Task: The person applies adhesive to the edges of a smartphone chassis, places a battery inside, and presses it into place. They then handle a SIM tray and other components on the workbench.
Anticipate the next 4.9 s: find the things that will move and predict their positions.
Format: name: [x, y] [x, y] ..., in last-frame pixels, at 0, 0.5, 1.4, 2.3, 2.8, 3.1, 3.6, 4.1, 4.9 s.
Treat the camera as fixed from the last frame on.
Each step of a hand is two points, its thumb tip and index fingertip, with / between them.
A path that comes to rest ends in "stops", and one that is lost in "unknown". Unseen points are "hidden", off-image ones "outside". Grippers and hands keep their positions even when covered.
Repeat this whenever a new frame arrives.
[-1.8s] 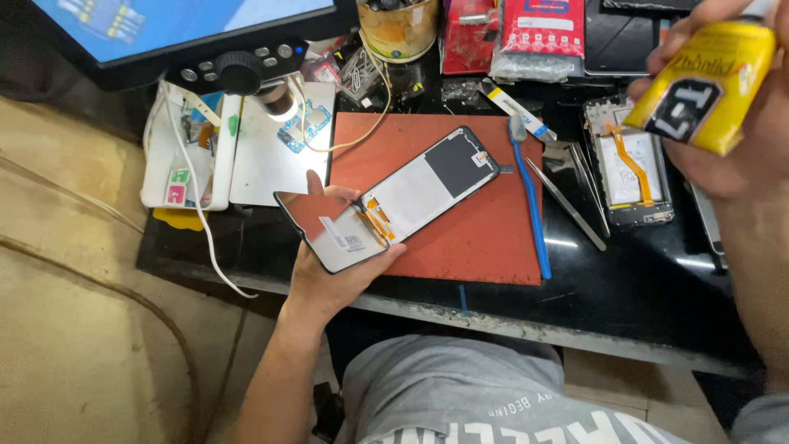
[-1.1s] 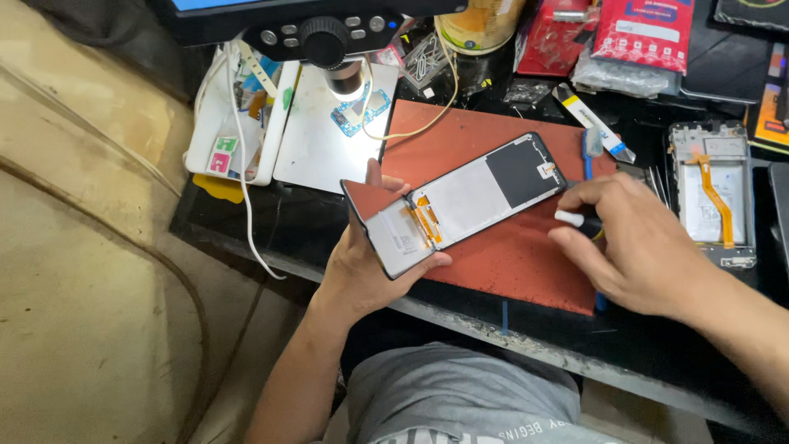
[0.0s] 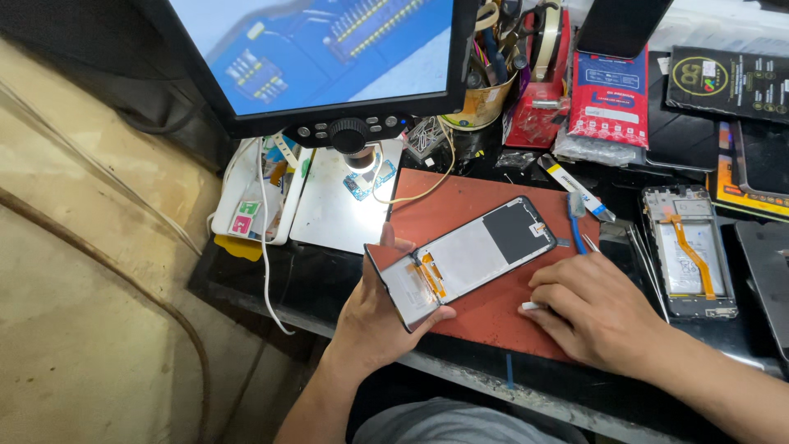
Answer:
yellow adhesive tube: hidden hidden hidden hidden hidden [581, 301] [498, 230] [452, 233] [447, 237]
small white tube cap: [533, 306] [524, 305] [530, 308] [518, 309] [513, 313] stops
smartphone chassis: [485, 249] [484, 249] [485, 249] [488, 249] [486, 249] [484, 249] [462, 260] [457, 268] [454, 272]
left hand: [452, 312]/[421, 250] [450, 311]/[423, 256] [455, 311]/[400, 238] [454, 311]/[410, 246] [454, 312]/[392, 234] [451, 310]/[416, 257] [443, 309]/[411, 245] [449, 308]/[413, 252] [447, 310]/[400, 246]
right hand: [523, 311]/[535, 302] [522, 310]/[524, 300] [522, 319]/[527, 297] [524, 310]/[525, 302] [520, 344]/[505, 274] [575, 330]/[569, 278] [503, 247]/[492, 214] [448, 241]/[458, 228] [444, 241]/[448, 229]

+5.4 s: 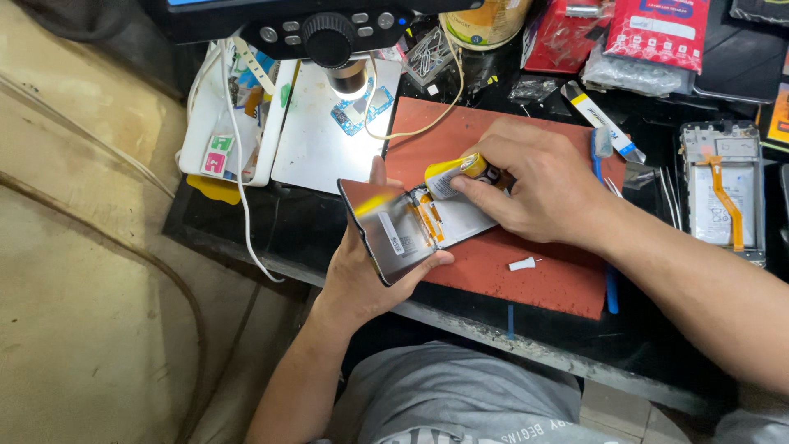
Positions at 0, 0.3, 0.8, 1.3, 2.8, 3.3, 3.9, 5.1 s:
yellow adhesive tube: [459, 176] [462, 174] [479, 167] [504, 155] [588, 125] [598, 130] [619, 131] [604, 138]
smartphone chassis: [462, 217] [463, 215] [470, 208] [478, 201] [495, 193] stops
left hand: [452, 260]/[402, 198] [451, 260]/[407, 201] [447, 259]/[413, 208] [451, 260]/[407, 188] [450, 261]/[384, 167] [452, 260]/[396, 173] [452, 253]/[370, 160] [453, 257]/[426, 197]
right hand: [454, 181]/[480, 174] [460, 178]/[486, 174] [477, 172]/[504, 170] [502, 159]/[532, 158] [587, 128]/[624, 126] [598, 131]/[629, 129] [614, 131]/[651, 135] [600, 140]/[630, 140]

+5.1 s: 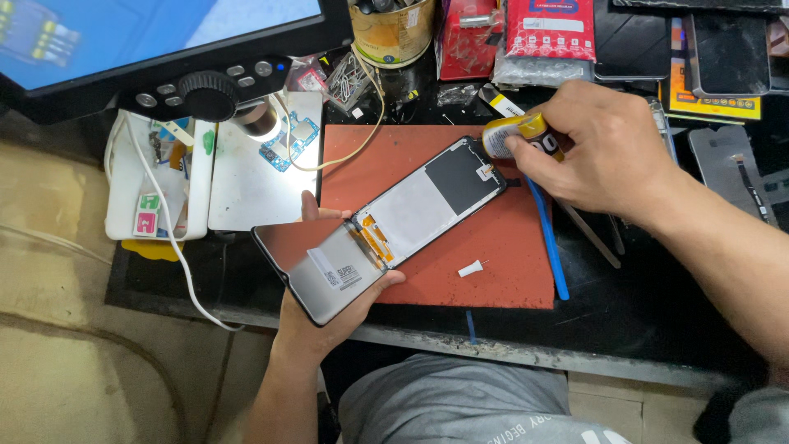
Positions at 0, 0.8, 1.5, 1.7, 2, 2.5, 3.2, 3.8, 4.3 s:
yellow adhesive tube: [518, 134] [526, 145] [549, 156] [549, 161] [546, 164] [547, 166] [549, 197] [423, 244] [416, 248]
phone display panel: [318, 266] [316, 266] [316, 266] [315, 265] [315, 266] [315, 266] [319, 267] [300, 259] [295, 257]
smartphone chassis: [428, 201] [428, 201] [430, 201] [429, 200] [431, 201] [431, 201] [431, 203] [407, 208] [407, 205]
left hand: [398, 274]/[363, 218] [398, 277]/[361, 216] [399, 274]/[338, 203] [401, 271]/[376, 235] [399, 274]/[324, 197] [401, 269]/[296, 193] [399, 272]/[302, 196] [367, 299]/[312, 215] [366, 294]/[312, 215]
right hand: [515, 137]/[541, 132] [521, 148]/[560, 148] [544, 158]/[558, 148] [543, 163]/[560, 153] [540, 164]/[559, 157] [542, 167]/[563, 161] [547, 195]/[562, 184] [421, 254]/[418, 235] [413, 257]/[412, 245]

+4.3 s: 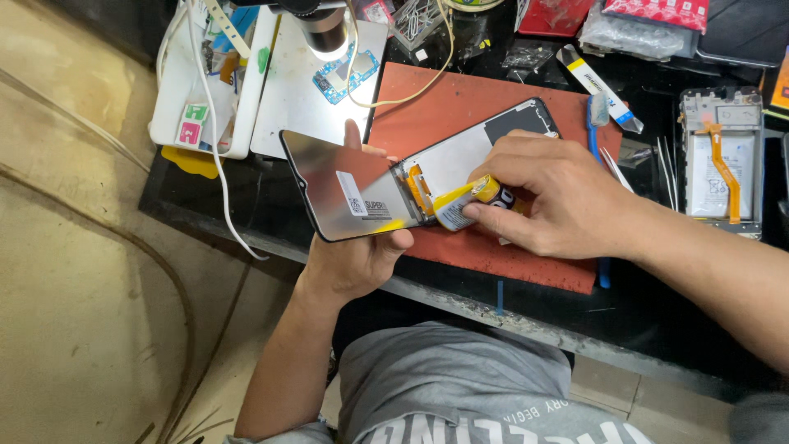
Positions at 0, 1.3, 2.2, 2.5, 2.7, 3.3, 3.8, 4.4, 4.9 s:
yellow adhesive tube: [470, 202] [475, 201] [492, 182] [510, 174] [521, 166] [538, 161] [537, 162] [551, 154] [574, 141]
left hand: [410, 239]/[367, 149] [408, 242]/[360, 144] [408, 237]/[347, 132] [406, 234]/[344, 130] [403, 234]/[362, 139] [405, 234]/[346, 128] stops
right hand: [466, 211]/[466, 199] [469, 213]/[469, 198] [492, 188]/[490, 183] [508, 180]/[499, 173] [520, 176]/[513, 166] [535, 173]/[525, 164] [533, 173]/[523, 166] [548, 165]/[536, 154] [573, 153]/[556, 143]

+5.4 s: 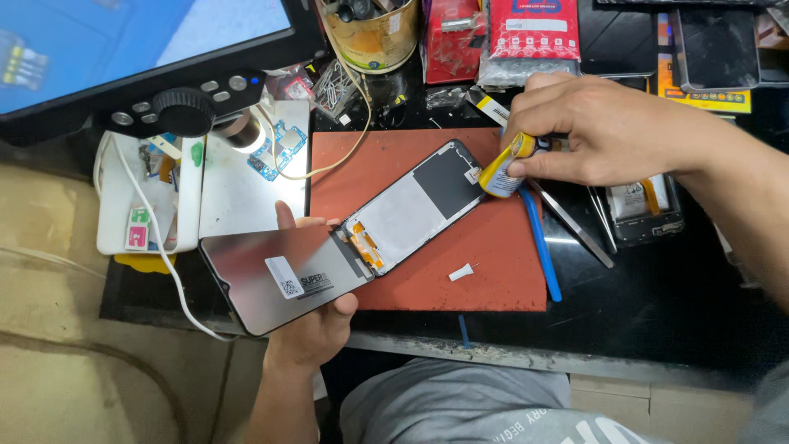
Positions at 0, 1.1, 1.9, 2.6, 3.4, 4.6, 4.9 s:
yellow adhesive tube: [508, 165] [530, 144] [531, 142] [503, 223] [491, 238] [356, 254] [356, 253]
phone display panel: [282, 276] [284, 278] [281, 277] [288, 283] [395, 160] [391, 150] [388, 151]
left hand: [345, 302]/[279, 211] [349, 299]/[280, 212] [347, 299]/[279, 212] [349, 316]/[278, 218] [357, 165]/[367, 160] [361, 140]/[382, 147] [361, 138]/[382, 145]
right hand: [509, 174]/[494, 167] [529, 159]/[519, 150] [533, 156]/[527, 139] [500, 221]/[493, 241] [498, 255]/[482, 236] [355, 256]/[361, 246] [356, 256]/[362, 245]

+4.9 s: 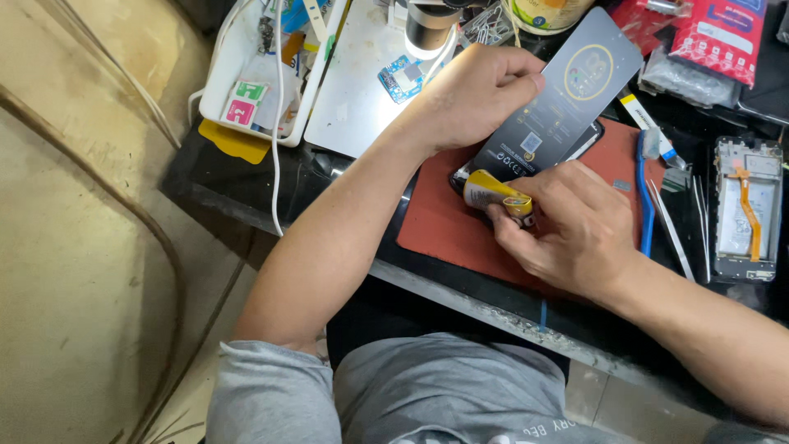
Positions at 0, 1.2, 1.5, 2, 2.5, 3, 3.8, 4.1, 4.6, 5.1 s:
yellow adhesive tube: [498, 196] [517, 203] [532, 208] [563, 219] [578, 227] [632, 226] [739, 201] outside stops
phone display panel: [557, 105] [561, 104] [561, 106] [566, 106] [564, 107] [564, 107] [571, 99] [573, 100] [572, 118] [581, 138]
blue toothbrush: [646, 203] [646, 203] [646, 203] [646, 203] [646, 203] [646, 203] [683, 221] [757, 247] stops
left hand: [539, 81]/[548, 97] [538, 84]/[544, 102] [539, 81]/[547, 100] [542, 79]/[549, 99] [542, 81]/[548, 101] [542, 82]/[545, 104] [540, 85]/[559, 68] [542, 82]/[563, 63] [550, 92]/[572, 89] [558, 97]/[584, 93]
right hand: [496, 199]/[508, 189] [512, 202]/[524, 195] [521, 210]/[535, 200] [537, 222]/[542, 210] [548, 230]/[563, 228] [595, 229]/[604, 221] [694, 201]/[686, 174] [702, 126]/[684, 114] [652, 136]/[603, 131] [664, 88]/[686, 9]

